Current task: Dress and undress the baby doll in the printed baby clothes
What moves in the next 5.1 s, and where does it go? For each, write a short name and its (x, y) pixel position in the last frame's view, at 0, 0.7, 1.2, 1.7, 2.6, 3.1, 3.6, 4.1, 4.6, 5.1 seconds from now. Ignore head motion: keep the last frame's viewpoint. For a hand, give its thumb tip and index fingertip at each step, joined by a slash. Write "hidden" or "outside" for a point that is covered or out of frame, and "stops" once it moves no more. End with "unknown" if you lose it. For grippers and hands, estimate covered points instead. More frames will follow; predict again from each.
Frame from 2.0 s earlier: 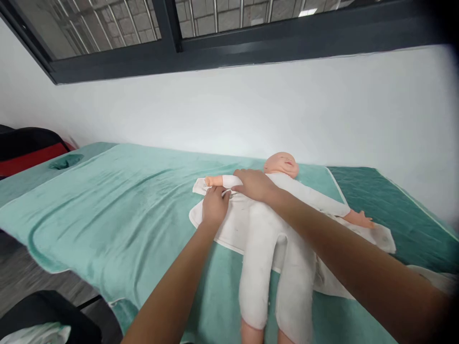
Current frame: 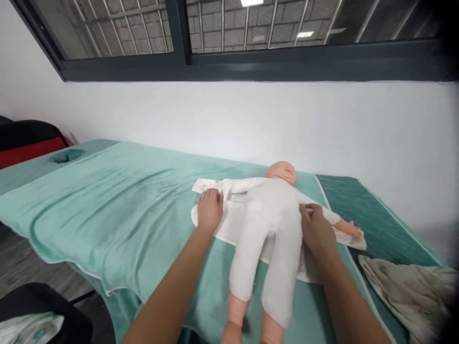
baby doll with white cloth body: (271, 220) (261, 213) (260, 215) (260, 217) (257, 233) (257, 228) (259, 237) (260, 218) (255, 233) (255, 233)
white printed baby shirt: (233, 216) (227, 211) (239, 197) (247, 196) (286, 230) (287, 226) (291, 214) (271, 205) (247, 205) (251, 208)
left hand: (220, 196)/(221, 198) (234, 184)/(233, 186) (257, 183)/(256, 191) (250, 215)/(253, 211) (294, 196)/(300, 193) (285, 191)/(290, 190) (285, 195)/(286, 184) (272, 179)/(281, 181) (209, 232)/(211, 222) (222, 235)/(222, 238)
right hand: (301, 206)/(302, 207) (288, 202)/(291, 193) unknown

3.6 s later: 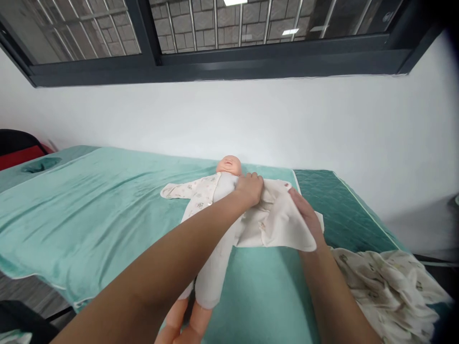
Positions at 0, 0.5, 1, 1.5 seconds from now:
baby doll with white cloth body: (227, 237) (219, 219) (206, 235) (206, 235)
white printed baby shirt: (258, 212) (238, 204) (214, 206) (218, 209)
left hand: (257, 193)/(259, 182) (239, 178)/(248, 180) (177, 236)/(181, 225) (189, 238)/(190, 241)
right hand: (288, 191)/(276, 182) (252, 210)/(249, 188) (250, 219)/(252, 212) (253, 240)/(256, 230)

